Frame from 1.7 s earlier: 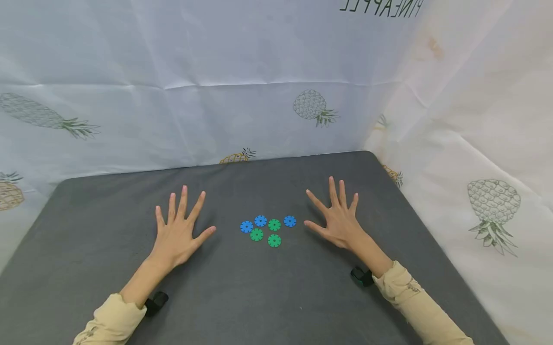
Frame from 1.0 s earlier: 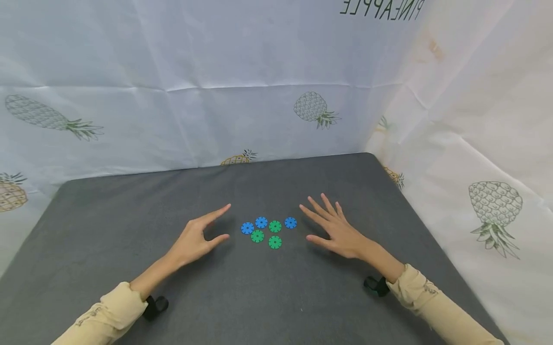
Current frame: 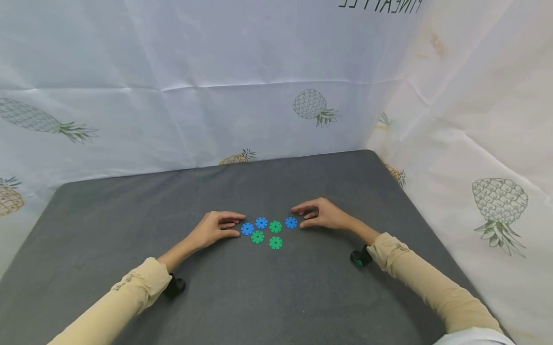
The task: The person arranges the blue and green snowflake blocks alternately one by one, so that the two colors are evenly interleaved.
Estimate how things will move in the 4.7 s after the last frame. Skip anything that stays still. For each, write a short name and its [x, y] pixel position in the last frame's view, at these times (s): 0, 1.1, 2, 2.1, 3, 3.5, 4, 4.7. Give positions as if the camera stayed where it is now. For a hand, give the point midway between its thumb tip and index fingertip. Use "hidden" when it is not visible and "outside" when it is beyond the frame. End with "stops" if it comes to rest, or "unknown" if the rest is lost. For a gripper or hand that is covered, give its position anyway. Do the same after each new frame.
blue snowflake block: [247, 229] [248, 231] [243, 224] [242, 222] [237, 202] [236, 193] [239, 194] [240, 195]
left hand: [240, 229] [249, 233] [242, 226] [241, 224] [236, 203] [234, 193] [237, 195] [238, 196]

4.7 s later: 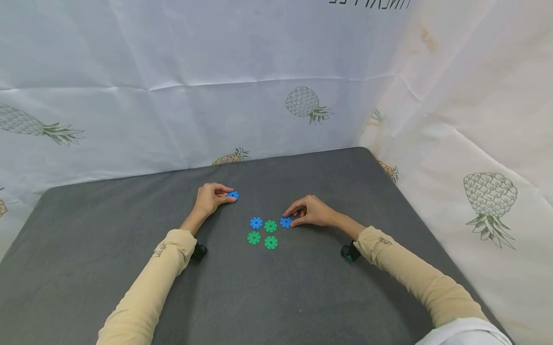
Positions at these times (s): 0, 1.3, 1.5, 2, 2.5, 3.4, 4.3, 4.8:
right hand: [287, 223] [287, 224] [288, 222] [291, 223] [290, 229] [277, 242] [271, 245] [276, 241]

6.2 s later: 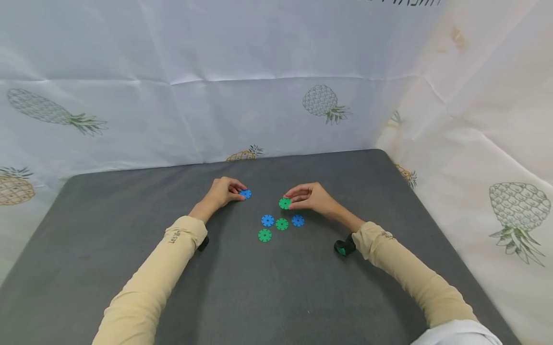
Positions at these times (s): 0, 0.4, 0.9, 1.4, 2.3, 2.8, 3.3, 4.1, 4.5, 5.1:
green snowflake block: [285, 203] [282, 199] [276, 194] [274, 190] [264, 190] [261, 190] stops
right hand: [288, 203] [285, 199] [279, 194] [277, 189] [266, 188] [262, 188] stops

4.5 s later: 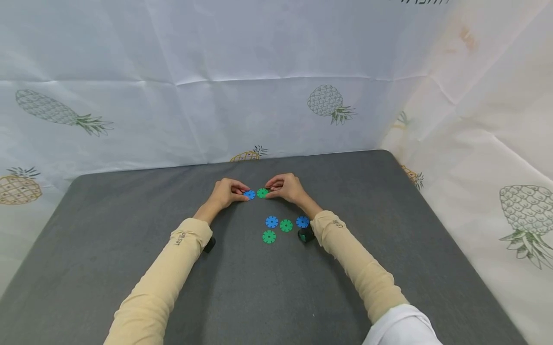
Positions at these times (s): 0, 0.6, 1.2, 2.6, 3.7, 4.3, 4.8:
right hand: [265, 193] [264, 193] [263, 193] [275, 197] [285, 213] [294, 228] [306, 227]

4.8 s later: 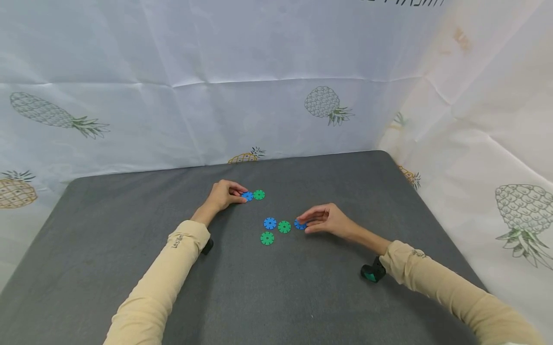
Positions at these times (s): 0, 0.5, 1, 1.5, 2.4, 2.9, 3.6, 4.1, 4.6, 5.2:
blue snowflake block: [300, 225] [300, 225] [300, 222] [300, 219] [300, 210] [298, 202] [292, 194] [285, 191] [280, 187] [273, 188]
right hand: [304, 228] [303, 224] [301, 225] [301, 222] [302, 211] [300, 203] [294, 195] [287, 191] [282, 188] [274, 189]

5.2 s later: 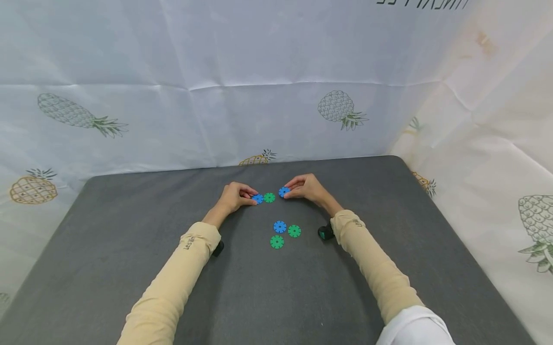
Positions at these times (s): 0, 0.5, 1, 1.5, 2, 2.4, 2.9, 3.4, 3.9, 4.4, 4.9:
right hand: [285, 193] [283, 195] [282, 195] [281, 196] [283, 196] [283, 196] [284, 195] [291, 188] [299, 198] [302, 208] [300, 223]

